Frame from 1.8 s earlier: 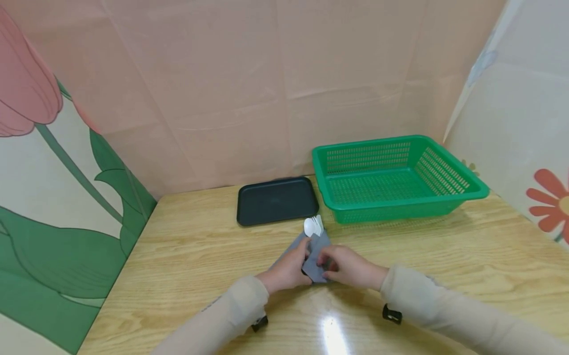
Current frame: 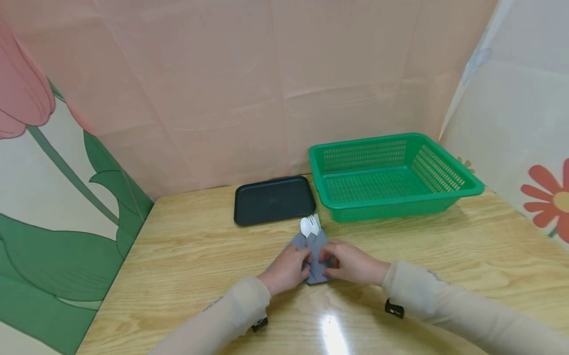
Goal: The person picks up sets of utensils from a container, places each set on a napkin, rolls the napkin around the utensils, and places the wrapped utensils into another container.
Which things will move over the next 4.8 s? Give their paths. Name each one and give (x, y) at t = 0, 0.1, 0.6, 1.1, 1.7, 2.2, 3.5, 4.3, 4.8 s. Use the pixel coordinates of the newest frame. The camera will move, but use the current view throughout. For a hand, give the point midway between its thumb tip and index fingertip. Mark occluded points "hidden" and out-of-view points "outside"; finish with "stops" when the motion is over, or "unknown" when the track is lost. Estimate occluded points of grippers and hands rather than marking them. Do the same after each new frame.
left hand: (319, 268) (320, 269) (321, 272) (322, 271) (321, 271) (322, 269) (287, 263) (299, 251) (312, 247)

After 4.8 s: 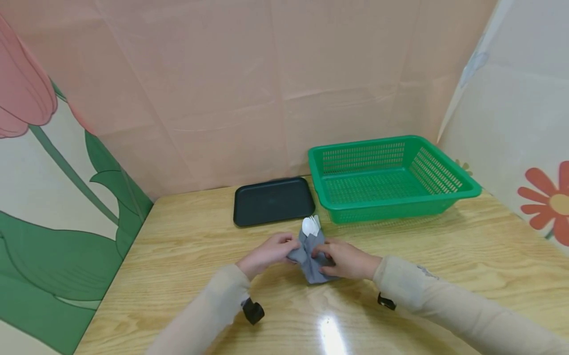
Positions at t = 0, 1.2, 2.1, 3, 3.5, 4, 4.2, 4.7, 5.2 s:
gray cloth napkin: (310, 258) (321, 259) (324, 261) (328, 260) stops
left hand: (311, 248) (331, 249) (338, 252) (339, 260) (339, 259) (338, 260) (340, 261) (343, 263) unknown
right hand: (328, 265) (329, 264) (336, 257) (349, 254) (355, 259) (358, 264) (359, 266) (358, 266) (351, 259)

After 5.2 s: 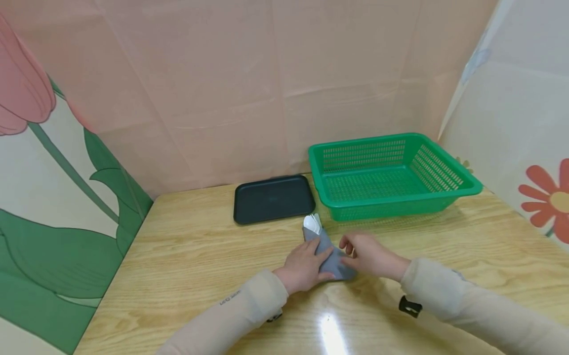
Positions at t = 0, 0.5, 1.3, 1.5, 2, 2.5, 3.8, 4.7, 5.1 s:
right hand: (351, 257) (343, 263) stops

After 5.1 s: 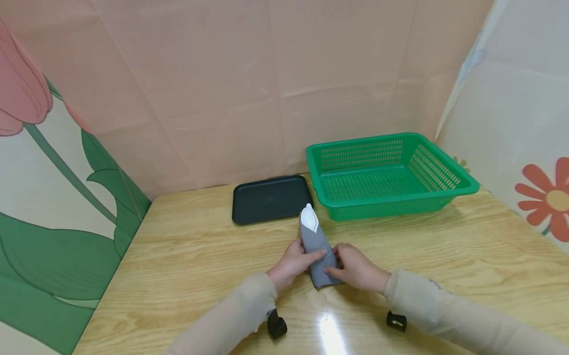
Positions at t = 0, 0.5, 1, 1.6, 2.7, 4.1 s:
gray cloth napkin: (318, 253) (316, 253) (313, 248) (313, 245) (314, 242) (314, 231)
white plastic utensil set: (310, 224) (307, 218) (303, 213) (302, 211) (306, 207) (307, 195)
left hand: (331, 247) (327, 243) (326, 240) (325, 238) (326, 234) (329, 241)
right hand: (339, 266) (336, 263) (334, 255) (332, 253) (330, 252) (334, 241)

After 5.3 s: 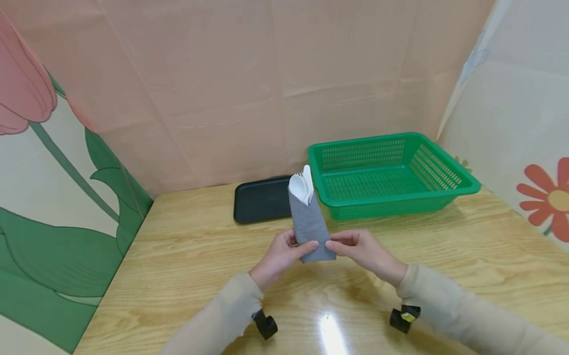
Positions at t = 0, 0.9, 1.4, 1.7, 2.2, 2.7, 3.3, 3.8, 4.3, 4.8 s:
gray cloth napkin: (310, 227) (315, 229) (317, 232) (317, 232) (325, 230) (338, 225) (354, 214) (362, 207) (375, 198) (374, 190)
white plastic utensil set: (303, 191) (309, 194) (310, 196) (312, 196) (320, 195) (334, 189) (352, 178) (362, 171) (377, 162) (374, 156)
left hand: (326, 237) (330, 241) (331, 242) (333, 242) (339, 239) (352, 235) (367, 222) (361, 210) (344, 201) (343, 203)
right hand: (337, 243) (337, 239) (336, 232) (336, 233) (337, 232) (350, 226) (369, 215) (378, 209) (392, 198) (391, 190)

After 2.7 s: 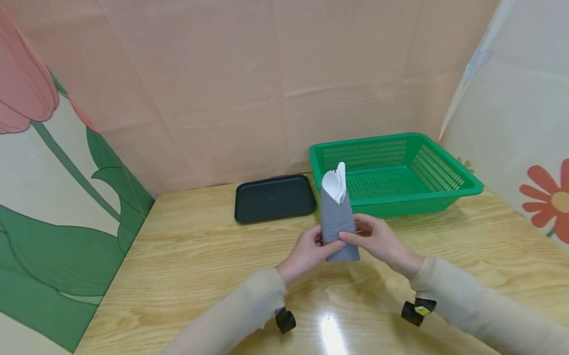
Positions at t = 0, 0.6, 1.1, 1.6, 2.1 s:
gray cloth napkin: (339, 226) (355, 215) (363, 207) (376, 198) (376, 191)
white plastic utensil set: (335, 189) (353, 178) (363, 171) (378, 162) (375, 156)
left hand: (353, 235) (369, 223) (362, 210) (345, 202) (344, 204)
right hand: (351, 226) (370, 216) (379, 210) (393, 199) (393, 191)

